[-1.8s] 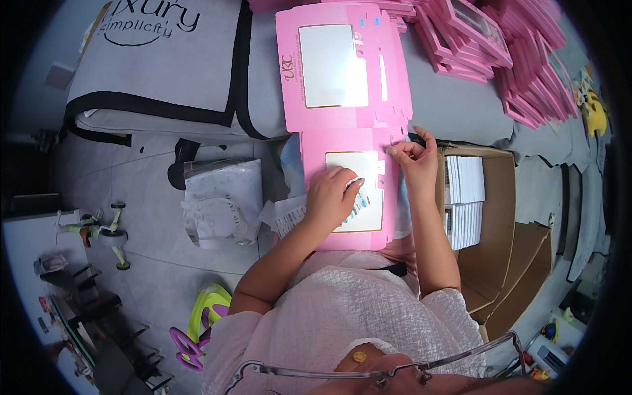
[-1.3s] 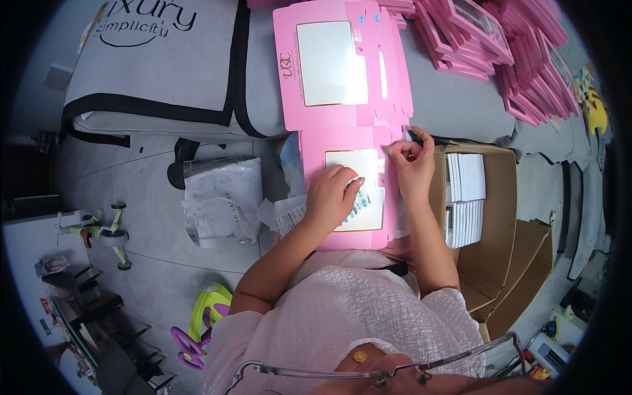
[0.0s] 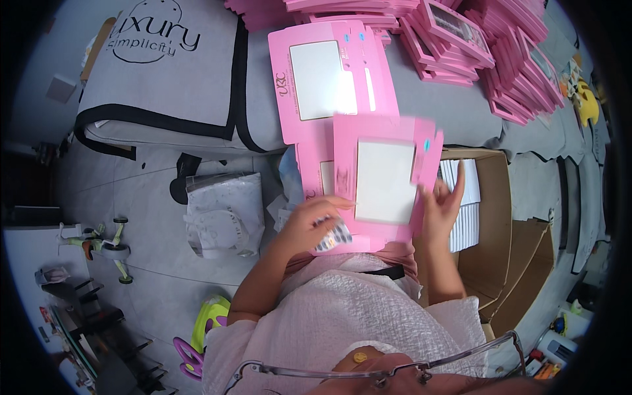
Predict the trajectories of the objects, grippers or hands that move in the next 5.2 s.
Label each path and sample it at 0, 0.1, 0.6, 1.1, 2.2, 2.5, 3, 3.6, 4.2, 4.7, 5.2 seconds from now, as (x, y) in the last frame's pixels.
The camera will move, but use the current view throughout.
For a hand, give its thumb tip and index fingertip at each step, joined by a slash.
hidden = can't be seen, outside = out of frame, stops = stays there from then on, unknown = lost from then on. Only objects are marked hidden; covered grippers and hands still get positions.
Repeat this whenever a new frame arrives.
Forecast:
holographic sticker sheet: (332, 235) (321, 221) (334, 210) (343, 215) (342, 231) (347, 224) (344, 225) (342, 227) (337, 225) (302, 208) (315, 201)
flat pink window box: (384, 182) (377, 131) (332, 103) (332, 103) (332, 103) (332, 103) (332, 103) (332, 103) (332, 103) hidden hidden
flat pink window box: (318, 178) (318, 178) (318, 178) (318, 178) (318, 178) (318, 178) (318, 178) (318, 178) (381, 207) (334, 96) (320, 96)
left hand: (341, 221)/(338, 221) (325, 204)/(324, 204) (337, 194)/(330, 189) (349, 203)/(342, 195) (356, 222)/(345, 216) (358, 214)/(345, 208) unknown
right hand: (420, 187)/(457, 163) (417, 138)/(455, 115) (352, 181)/(356, 142) (358, 197)/(370, 158) (369, 146)/(383, 123) (393, 160)/(410, 141) (381, 163)/(403, 144) (389, 147)/(418, 130) (416, 210)/(448, 186) (373, 84)/(398, 62) (339, 182)/(343, 146)

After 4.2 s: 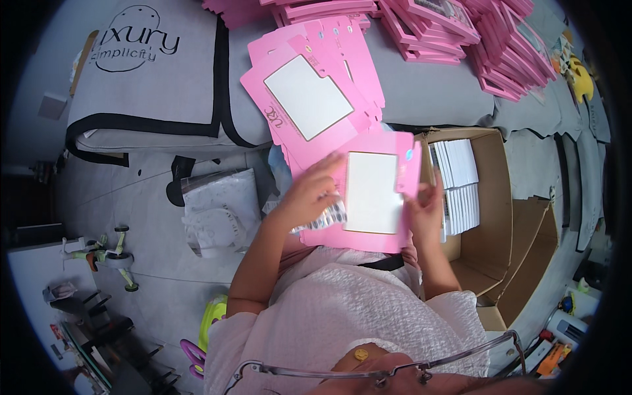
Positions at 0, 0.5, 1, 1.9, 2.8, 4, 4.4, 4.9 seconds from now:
holographic sticker sheet: (329, 214) (292, 200) (305, 191) (333, 193) (335, 195) (290, 202) (289, 203) (283, 217)
flat pink window box: (373, 193) (317, 85) (302, 86) stops
left hand: (337, 199)/(324, 198) (292, 176)/(283, 179) (303, 167)/(300, 168) (336, 179)/(329, 176) (344, 176)/(333, 169) (358, 188)/(351, 182) (356, 191)/(349, 185) (341, 224)/(336, 220)
right hand: (411, 194)/(441, 167) (354, 69)/(379, 44) (327, 170)/(328, 133) (352, 184)/(367, 144) (370, 141)/(391, 124) (367, 140)/(390, 124) (364, 139)/(398, 112) (389, 177)/(411, 151)

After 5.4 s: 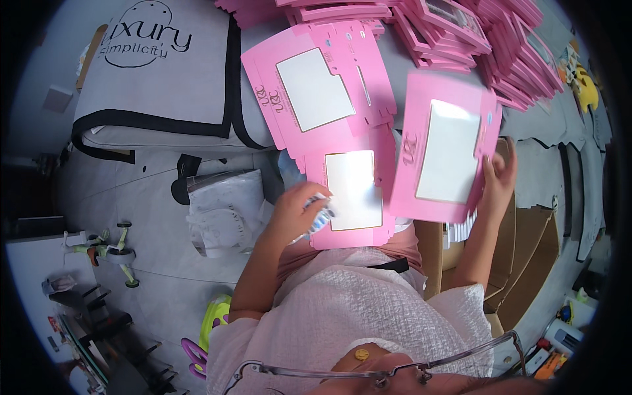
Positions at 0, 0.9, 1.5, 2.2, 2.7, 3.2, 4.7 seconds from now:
holographic sticker sheet: (318, 216) (309, 240) (293, 229) (293, 231) (289, 229) (290, 225) (338, 211)
flat pink window box: (446, 151) (330, 91) stops
flat pink window box: (354, 190) (416, 207) (331, 195) (338, 199) (336, 205) (329, 207) (320, 187)
flat pink window box: hidden hidden hidden hidden hidden (383, 179) (376, 165)
left hand: (324, 202)/(325, 196) (327, 225)/(325, 219) (300, 205)/(300, 203) (299, 207)/(296, 205) (295, 210)/(295, 208) (296, 203)/(294, 203) (337, 194)/(333, 191)
right hand: (481, 155)/(504, 138) (445, 205)/(452, 187) (377, 186)/(371, 172) (392, 182)/(374, 182) (392, 167)/(374, 174) (396, 164)/(406, 143) (346, 200)/(352, 158)

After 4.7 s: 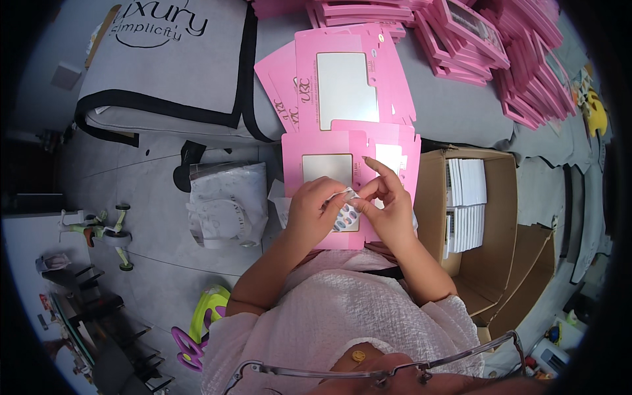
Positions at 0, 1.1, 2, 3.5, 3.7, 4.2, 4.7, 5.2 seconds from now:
holographic sticker sheet: (345, 213) (348, 212) (295, 217) (359, 203) (361, 203) (312, 207) stops
left hand: (346, 196)/(342, 193) (351, 194)/(344, 193) (356, 202)/(350, 203) (361, 184)/(357, 182) (366, 183)/(359, 181) (380, 194)/(384, 189) unknown
right hand: (354, 203)/(364, 160) (362, 197)/(383, 157) (367, 149)/(391, 135) (380, 200)/(410, 164) (383, 199)/(413, 166) (416, 155)/(437, 143) (409, 146)/(433, 135) (406, 145)/(438, 132)

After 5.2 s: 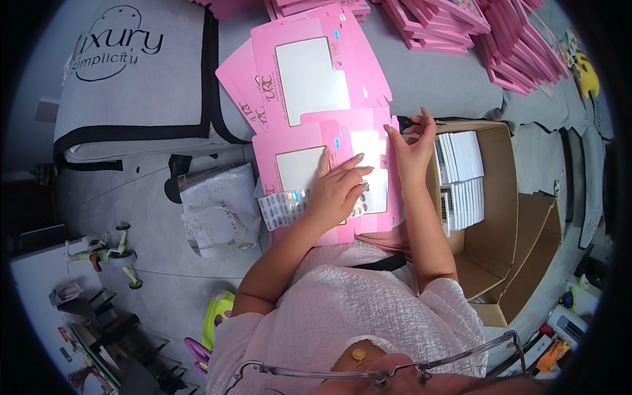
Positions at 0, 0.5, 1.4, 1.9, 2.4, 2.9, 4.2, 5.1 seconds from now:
holographic sticker sheet: (291, 206) (291, 206) (294, 210) (270, 146) (296, 177) (284, 167) (233, 134) (137, 246)
flat pink window box: (305, 183) (305, 183) (324, 176) (312, 80) hidden hidden hidden hidden
stack of flat pink window boxes: (305, 79) (305, 79) (305, 79) (305, 79) (322, 127) (344, 99) stops
left hand: (363, 184)/(364, 180) (362, 184)/(363, 180) (286, 190)/(285, 192) (261, 116)/(271, 113) (289, 148)/(292, 148) (257, 158)/(264, 155) (260, 203)/(251, 182) (118, 245)/(112, 240)
right hand: (387, 128)/(420, 110) (385, 125)/(414, 103) (359, 183)/(375, 150) (351, 71)/(376, 72) (347, 131)/(358, 102) (311, 160)/(307, 130) (218, 94)/(212, 85) (188, 159)/(166, 158)

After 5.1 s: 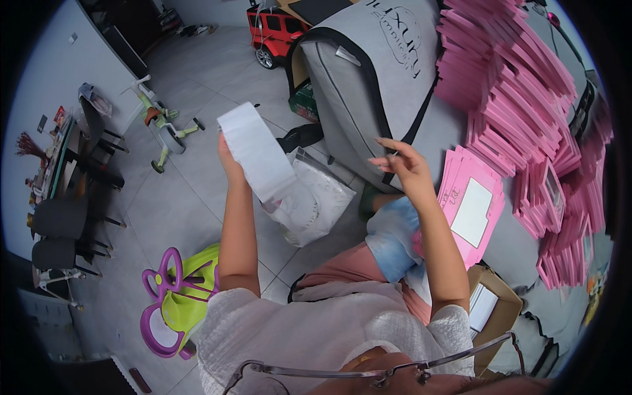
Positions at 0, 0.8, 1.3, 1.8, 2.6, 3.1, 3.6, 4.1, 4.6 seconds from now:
holographic sticker sheet: (257, 153) (268, 189) hidden hidden hidden hidden hidden hidden hidden
stack of flat pink window boxes: (468, 209) (468, 209) (468, 209) (465, 210) (481, 157) (465, 173) (434, 189) (437, 188) (448, 182)
left hand: (243, 134)/(241, 124) (252, 185)/(252, 177) (318, 181)/(324, 174) (456, 192)/(452, 187) (473, 147)/(460, 115) (454, 153)/(451, 154) (421, 171)/(420, 171) (410, 196)/(407, 185) (421, 189)/(424, 175)
right hand: (393, 158)/(382, 142) (448, 239)/(445, 233) (489, 252)/(493, 246) (478, 227)/(486, 220) (491, 169)/(511, 157) (490, 172)/(492, 168) (462, 215)/(456, 207) (464, 224)/(462, 214) (467, 224)/(468, 218)

